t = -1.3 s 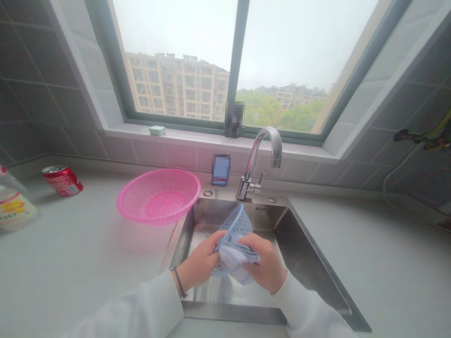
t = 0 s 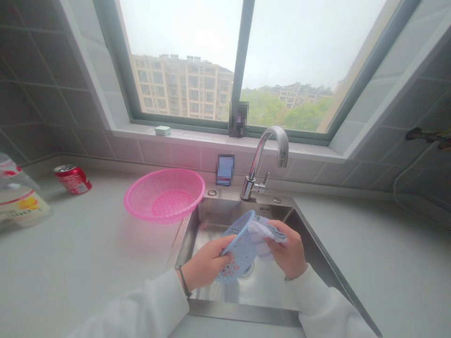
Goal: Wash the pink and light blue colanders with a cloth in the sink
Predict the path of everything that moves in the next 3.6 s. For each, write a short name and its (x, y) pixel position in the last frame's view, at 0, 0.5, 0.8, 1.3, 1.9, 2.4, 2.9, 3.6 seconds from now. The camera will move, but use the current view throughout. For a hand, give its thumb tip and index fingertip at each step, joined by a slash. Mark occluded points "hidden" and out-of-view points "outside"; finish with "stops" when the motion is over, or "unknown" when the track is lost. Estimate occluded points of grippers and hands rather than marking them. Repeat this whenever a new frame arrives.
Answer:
left hand: (237, 259)/(247, 245) (236, 260)/(247, 244) (236, 259)/(245, 245) (237, 258)/(245, 244) (235, 257)/(243, 241) (231, 261)/(242, 248) (221, 255)/(226, 249) (229, 247)/(222, 249)
right hand: (263, 233)/(261, 230) (262, 235)/(260, 232) (263, 229)/(260, 227) (265, 229)/(262, 227) (269, 226)/(267, 224) (269, 220)/(268, 221) (266, 225)/(265, 225) (268, 225)/(266, 225)

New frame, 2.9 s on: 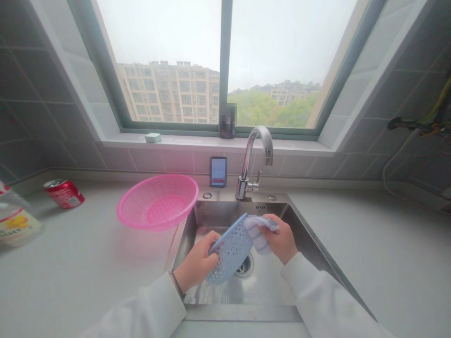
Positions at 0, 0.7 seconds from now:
left hand: (217, 256)/(222, 250) (224, 248)/(218, 250)

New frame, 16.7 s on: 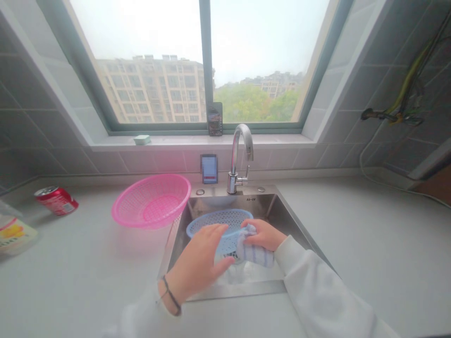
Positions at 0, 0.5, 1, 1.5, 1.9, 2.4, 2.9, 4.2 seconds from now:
light blue plastic colander: (221, 231) (226, 225) (231, 238) (231, 240) (225, 243) (227, 242) stops
white checked cloth: (254, 249) (255, 220) (257, 214) (257, 215) (240, 230) (252, 218) (257, 212) (261, 213)
left hand: (230, 258)/(229, 232) (221, 236)/(219, 238) (226, 244)/(218, 244) (226, 244)/(219, 243) (225, 244)/(219, 243) (224, 246)/(219, 244) stops
right hand: (244, 242)/(242, 232) (253, 211)/(255, 208) (254, 205)/(255, 205) (254, 204)/(255, 204) (240, 218)/(241, 217) (249, 209)/(251, 208) (254, 202)/(257, 204) (258, 203)/(261, 203)

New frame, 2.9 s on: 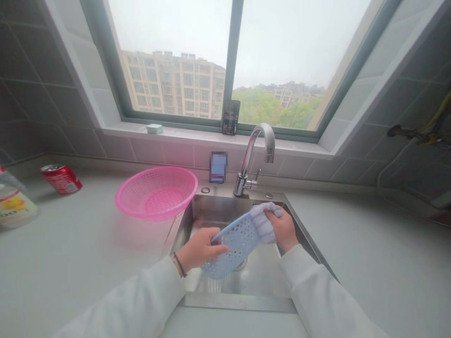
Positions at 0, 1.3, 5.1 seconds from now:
white checked cloth: (265, 221) (269, 223) (268, 235)
right hand: (264, 210)/(265, 211) (268, 211)/(270, 212) (266, 227)/(262, 217)

